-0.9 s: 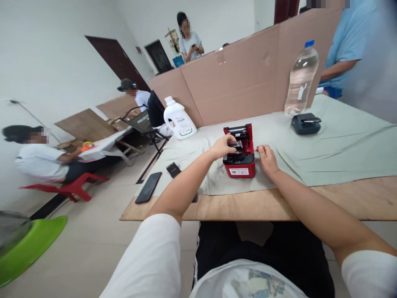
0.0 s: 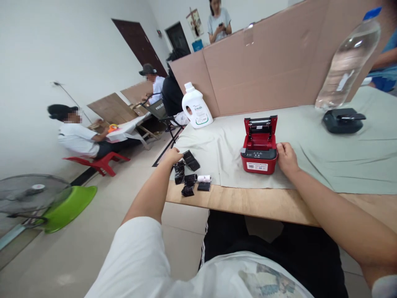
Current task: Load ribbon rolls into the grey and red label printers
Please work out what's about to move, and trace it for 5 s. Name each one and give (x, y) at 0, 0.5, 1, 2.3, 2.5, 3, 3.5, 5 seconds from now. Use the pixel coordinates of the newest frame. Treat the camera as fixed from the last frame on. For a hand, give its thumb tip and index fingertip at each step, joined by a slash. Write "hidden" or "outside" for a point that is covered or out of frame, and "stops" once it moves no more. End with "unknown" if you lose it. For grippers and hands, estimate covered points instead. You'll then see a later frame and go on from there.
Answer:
red label printer: (259, 152) (259, 152) (259, 152) (260, 152) (259, 151) (259, 150) (259, 151) (203, 127)
black ribbon roll: (191, 161) (215, 148) (259, 148) (259, 148) hidden hidden hidden hidden
left hand: (183, 158)/(181, 154) (209, 147)/(211, 140) (256, 145)/(265, 137) (253, 133)/(255, 128) (250, 143)/(254, 139) (248, 148)/(252, 144) (236, 142)/(239, 139) (196, 123)/(193, 120)
right hand: (278, 143)/(276, 148) (278, 142)/(276, 147) (280, 145)/(277, 141) (256, 163)/(261, 149) (256, 161)/(262, 147) (257, 160)/(264, 143) (279, 148)/(274, 139) (256, 167)/(258, 158)

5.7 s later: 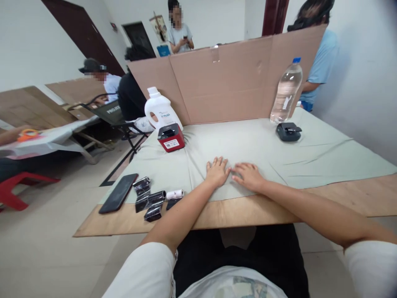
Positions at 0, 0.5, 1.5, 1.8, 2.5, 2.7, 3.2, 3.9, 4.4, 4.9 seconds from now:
grey label printer: (288, 132) (286, 129) (229, 161) (232, 162) (233, 164) (235, 169) (234, 172) stops
black ribbon roll: hidden hidden hidden hidden hidden (234, 169) (234, 169) (235, 170) (235, 171) (187, 175)
left hand: (230, 168)/(228, 160) (230, 168)/(227, 160) (234, 169)/(218, 147) (224, 163)/(222, 149) (223, 164)/(223, 151) (226, 167)/(227, 154) (225, 164)/(228, 163) (234, 173)/(236, 170) (233, 172)/(236, 166) (186, 172)/(192, 165)
right hand: (234, 174)/(234, 165) (279, 136)/(292, 128) (232, 161)/(238, 147) (234, 162)/(240, 148) (239, 162)/(238, 150) (245, 151)/(244, 155) (243, 151)/(245, 159) (242, 153)/(244, 160) stops

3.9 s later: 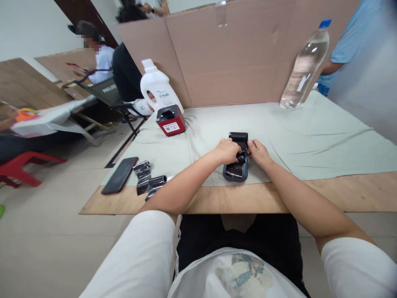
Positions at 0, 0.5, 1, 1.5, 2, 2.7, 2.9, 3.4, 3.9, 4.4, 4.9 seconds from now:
white roll with black ribbon tail: (175, 180) (175, 180) (175, 180) (175, 180) (177, 180) (239, 156) stops
black ribbon roll: (238, 158) (238, 158) (187, 160) (151, 178) (148, 181) (145, 184) stops
left hand: (237, 161)/(239, 158) (236, 160)/(240, 153) (185, 157)/(192, 151) (151, 176)/(161, 169) (174, 181)/(180, 174) (237, 160)/(240, 155) (237, 160)/(239, 155) (240, 158)/(243, 159) (237, 159)/(239, 156) stops

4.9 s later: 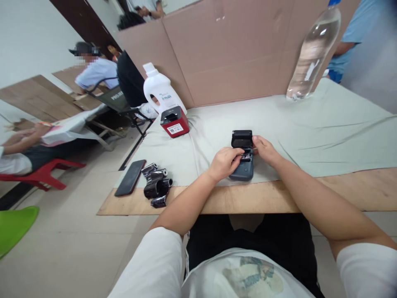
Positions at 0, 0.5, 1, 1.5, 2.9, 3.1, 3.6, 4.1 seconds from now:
grey label printer: (242, 161) (243, 163) (240, 164) (239, 164) (306, 112) (305, 111) (309, 112) (309, 112)
left hand: (240, 156)/(244, 154) (242, 165)/(244, 165) (238, 154)/(236, 145) (240, 158)/(236, 145) (236, 154)/(232, 155) (236, 156)/(236, 157) (203, 120)/(199, 118) (185, 117)/(167, 116)
right hand: (252, 136)/(247, 141) (242, 151)/(243, 148) (241, 154)/(241, 144) (240, 158)/(239, 150) (312, 106)/(317, 112) (304, 111)/(314, 110) (256, 143)/(258, 138) (255, 143)/(256, 138)

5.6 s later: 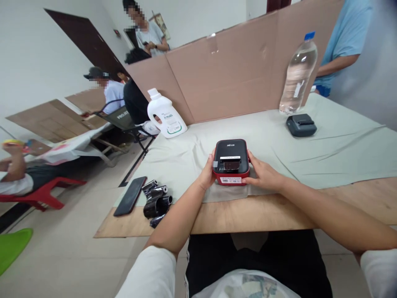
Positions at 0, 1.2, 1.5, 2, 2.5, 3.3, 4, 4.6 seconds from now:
black ribbon roll: (150, 187) (150, 187) (150, 187) (150, 187) (150, 187) (149, 181) (149, 175) (231, 155)
black ribbon roll: hidden (231, 160) (231, 160) (234, 157) (234, 152) (167, 177) (163, 176) (163, 176)
left hand: (213, 153)/(225, 146) (219, 166)/(213, 143) (218, 165)/(218, 147) (230, 159)/(239, 153) (230, 158)/(235, 151) (167, 181)/(169, 172) (148, 181)/(152, 171) (230, 158)/(235, 149)
right hand: (241, 181)/(246, 147) (238, 185)/(232, 171) (253, 163)/(247, 151) (249, 157)/(248, 155) (249, 157)/(248, 155) (248, 158)/(247, 156) (248, 158)/(247, 156) (253, 161)/(250, 148)

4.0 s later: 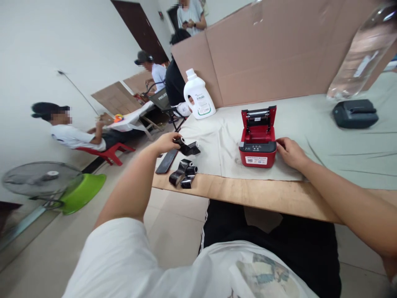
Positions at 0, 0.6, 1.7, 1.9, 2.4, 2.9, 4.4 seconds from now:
red label printer: (258, 145) (258, 145) (257, 143) (257, 144) (257, 143) (257, 143) (248, 136)
black ribbon roll: (182, 145) (257, 135) (257, 141) (257, 141) hidden hidden hidden
left hand: (181, 149)/(184, 142) (255, 139)/(262, 132) (248, 115)/(249, 106) (243, 127)/(248, 119) (242, 142)/(247, 135) (241, 143)/(246, 137) (238, 137)/(241, 130)
right hand: (274, 144)/(273, 142) (280, 144)/(278, 132) (264, 160)/(257, 154) (265, 160)/(257, 155) (261, 159)/(266, 135) (260, 161)/(266, 135) (271, 152)/(273, 130)

